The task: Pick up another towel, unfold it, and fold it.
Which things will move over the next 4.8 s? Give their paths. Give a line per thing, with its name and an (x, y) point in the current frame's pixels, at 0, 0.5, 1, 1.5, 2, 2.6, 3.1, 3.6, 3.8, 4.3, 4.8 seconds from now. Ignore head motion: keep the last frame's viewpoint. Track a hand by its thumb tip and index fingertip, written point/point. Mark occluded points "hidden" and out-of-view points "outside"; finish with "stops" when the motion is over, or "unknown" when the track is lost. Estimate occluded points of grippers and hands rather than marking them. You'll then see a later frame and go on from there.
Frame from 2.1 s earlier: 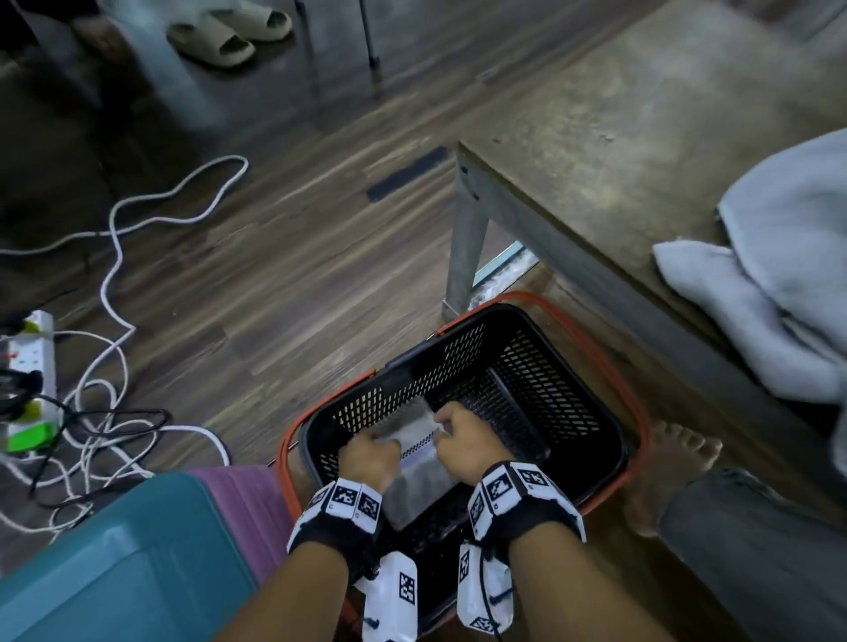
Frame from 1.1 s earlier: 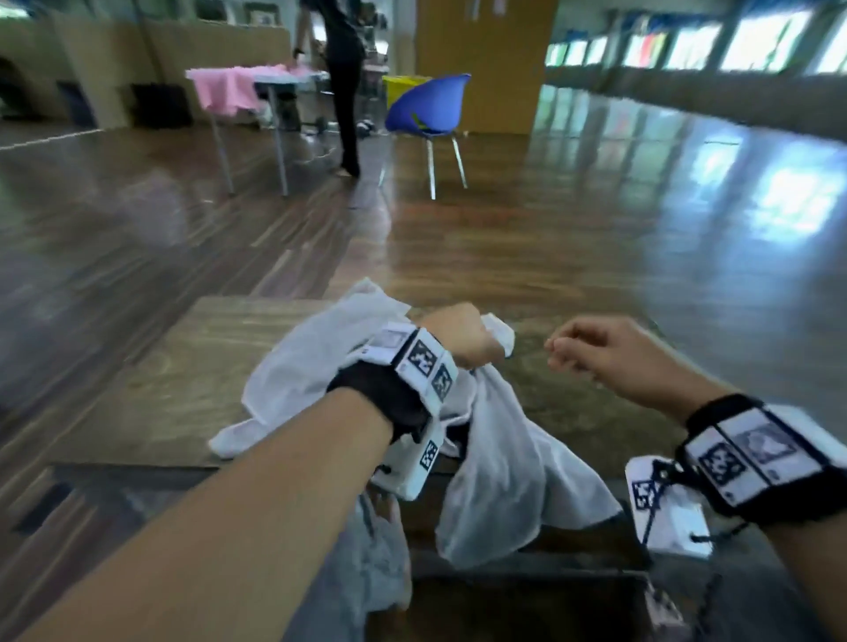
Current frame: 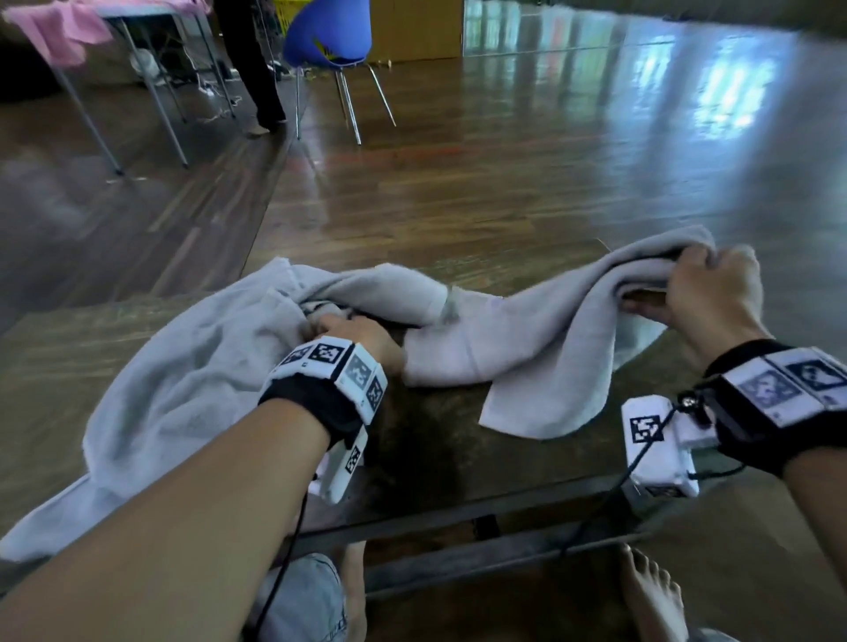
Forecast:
grey towel with purple and checkered stripe: (556, 338) (544, 352) (548, 349) (576, 361) (574, 370) (570, 341) (536, 336) (539, 346) (545, 375) (538, 346) (504, 219)
left hand: (390, 355)/(357, 323) (459, 340)/(457, 341) (530, 230)/(533, 263) (609, 226)/(561, 257) (557, 235)/(561, 288) (493, 211)/(502, 239) (455, 224)/(447, 218) (416, 266)/(421, 288) (453, 301)/(441, 320) (518, 317)/(505, 322) (406, 201)/(420, 196)
right hand: (681, 251)/(668, 265) (569, 288)/(572, 282) (505, 288)/(572, 241) (559, 257)/(548, 272) (534, 271)/(555, 284) (578, 261)/(579, 264) (604, 289)/(598, 287) (637, 286)/(656, 313) (631, 375)/(648, 382) (566, 301)/(583, 310) (597, 180)/(588, 180)

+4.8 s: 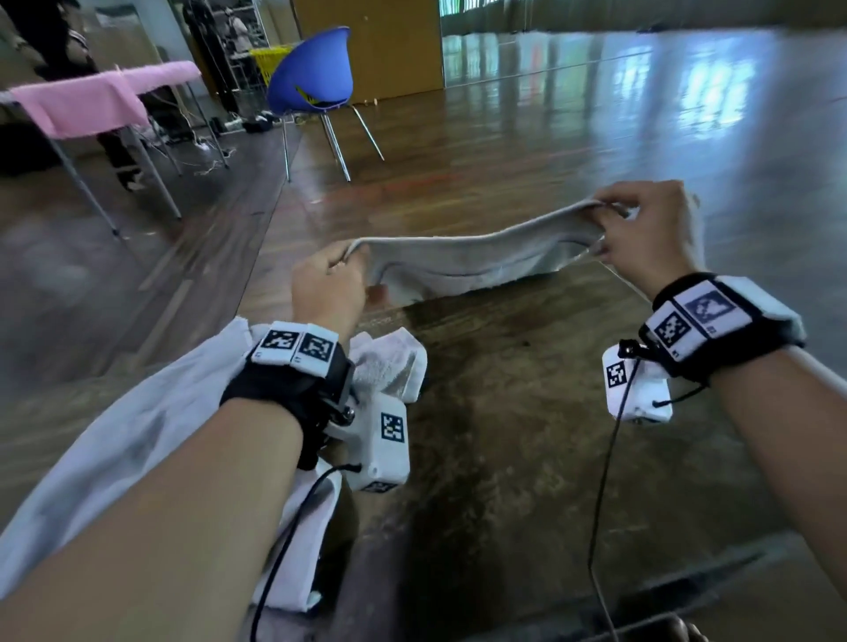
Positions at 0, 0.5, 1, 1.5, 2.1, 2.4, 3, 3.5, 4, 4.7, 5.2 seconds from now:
grey towel with purple and checkered stripe: (483, 258) (464, 310) (526, 332) (549, 346) (546, 390) (578, 444) (554, 426) (552, 479) (547, 478) (547, 501) (539, 479)
left hand: (366, 250)/(381, 243) (378, 345)/(362, 375) (398, 367)/(381, 388) (389, 343)/(380, 368) (420, 390)/(411, 420) (448, 447)/(430, 475) (432, 433)/(414, 457) (410, 442)/(394, 451) (409, 469)/(397, 481) (415, 440)/(396, 453) (407, 400)/(383, 416)
right hand: (587, 203)/(577, 204) (572, 272)/(573, 272) (711, 342)/(686, 333) (770, 337)/(765, 325) (725, 385)/(725, 400) (745, 456)/(747, 476) (670, 431)/(706, 467) (697, 440)/(707, 452) (657, 458)/(668, 467) (661, 426)/(676, 437) (644, 381)/(663, 397)

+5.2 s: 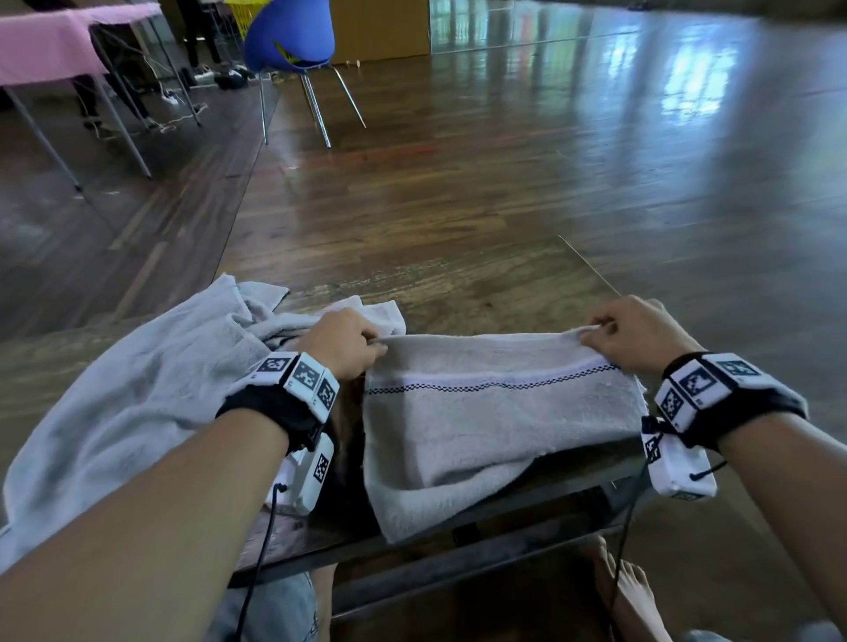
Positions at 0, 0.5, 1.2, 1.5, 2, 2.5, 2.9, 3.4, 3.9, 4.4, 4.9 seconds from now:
grey towel with purple and checkered stripe: (490, 410) (484, 406) (511, 413) (517, 407) (515, 403) (522, 402) (525, 401) (523, 403) (519, 389) (513, 388) (509, 386)
left hand: (382, 346)/(361, 358) (371, 356)/(354, 347) (534, 308)/(527, 304) (518, 310)/(519, 309) (524, 318)/(531, 307) (530, 310)/(532, 302) (534, 303)/(532, 302) (538, 311)/(527, 320) (484, 318)/(475, 320) (468, 337)/(426, 343) (387, 306)/(388, 316)
right hand: (581, 334)/(593, 346) (575, 333)/(575, 334) (537, 327)/(521, 307) (555, 322)/(523, 312) (539, 313)/(544, 301) (542, 318)/(540, 307) (533, 303)/(528, 302) (530, 316)/(532, 307) (603, 271)/(605, 268) (641, 263)/(639, 264) (654, 270)/(655, 275)

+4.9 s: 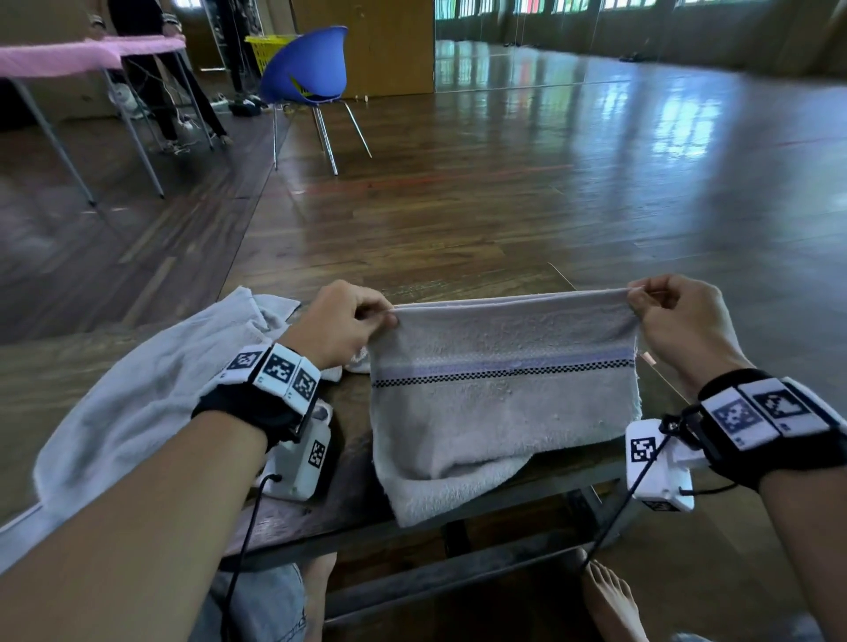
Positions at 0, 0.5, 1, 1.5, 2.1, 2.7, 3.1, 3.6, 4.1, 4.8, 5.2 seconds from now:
grey towel with purple and checkered stripe: (500, 390) (495, 397) (533, 235) (495, 403) (506, 442) (504, 450) (509, 447) (503, 447) (500, 441) (511, 433) (493, 432)
left hand: (394, 316)/(395, 325) (389, 323)/(379, 335) (373, 195)/(369, 203) (377, 440)/(367, 437) (548, 383)/(543, 364) (579, 390)/(565, 353) (579, 392)/(566, 350) (580, 394)/(564, 351) (580, 394)/(560, 351) (505, 403)/(488, 393) (407, 463)/(375, 453)
right hand: (628, 293)/(628, 296) (615, 314)/(616, 324) (699, 203)/(698, 206) (609, 421)/(616, 437) (586, 354)/(599, 342) (592, 359)/(581, 321) (575, 350)/(570, 349) (572, 345)/(568, 349) (593, 331)/(595, 339) (604, 370)/(611, 384) (590, 499)/(621, 525)

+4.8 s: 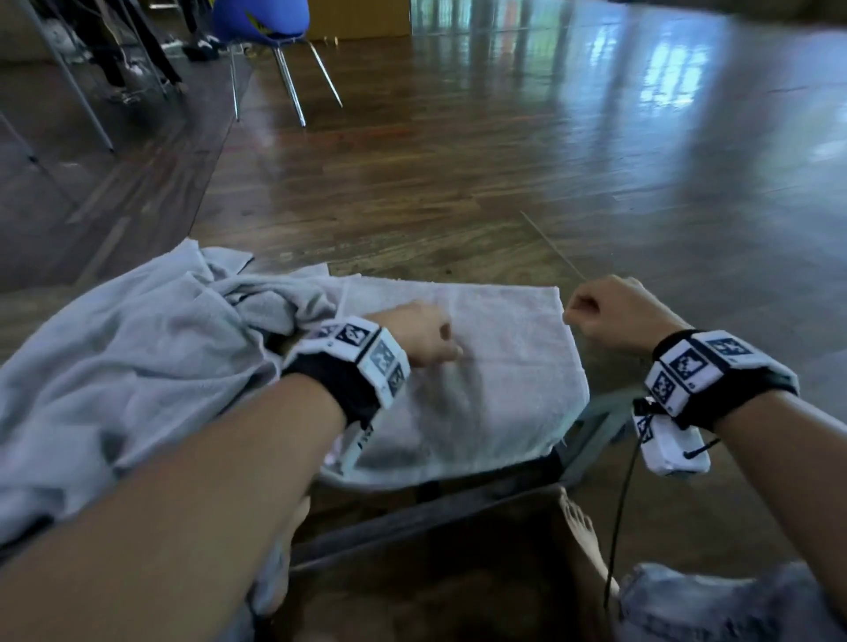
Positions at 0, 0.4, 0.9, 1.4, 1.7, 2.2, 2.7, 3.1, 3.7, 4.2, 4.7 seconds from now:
grey towel with purple and checkered stripe: (470, 381) (450, 381) (451, 382) (451, 381) (456, 390) (451, 341) (464, 323) (461, 389) (449, 380) stops
left hand: (463, 351)/(448, 342) (359, 414)/(326, 406) (328, 453)/(301, 457) (308, 464)/(301, 450) (318, 400)/(334, 406) (336, 293)/(336, 294) (328, 253)/(332, 270) (327, 348)/(323, 358) (337, 336)/(325, 336) (336, 347)/(330, 341) (340, 341)/(330, 342)
right hand: (566, 315)/(572, 329) (548, 443)/(577, 466) (544, 446)/(554, 449) (542, 459)/(548, 452) (565, 472)/(578, 480) (584, 347)/(577, 340) (599, 299)/(594, 300) (572, 337)/(578, 345) (535, 323)/(548, 320) (554, 321)/(559, 323) (547, 324)/(553, 327)

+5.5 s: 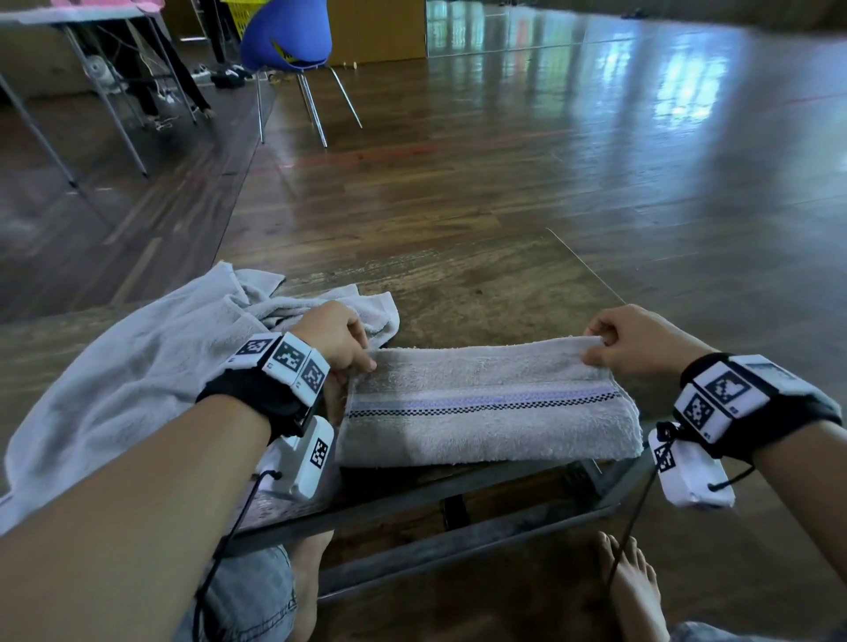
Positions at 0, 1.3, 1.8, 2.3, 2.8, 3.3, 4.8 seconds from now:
grey towel with purple and checkered stripe: (487, 404) (491, 406) (489, 406) (489, 406) (488, 407) (487, 406) (504, 321)
left hand: (373, 368)/(364, 352) (363, 374)/(359, 380) (361, 382)/(357, 381) (372, 371)/(362, 365) (372, 367)/(364, 364) (369, 363)/(359, 359) (381, 360)/(370, 340)
right hand: (578, 356)/(587, 352) (598, 350)/(600, 363) (595, 363)/(602, 371) (582, 359)/(591, 352) (585, 358)/(592, 355) (587, 358)/(593, 353) (647, 340)/(631, 332)

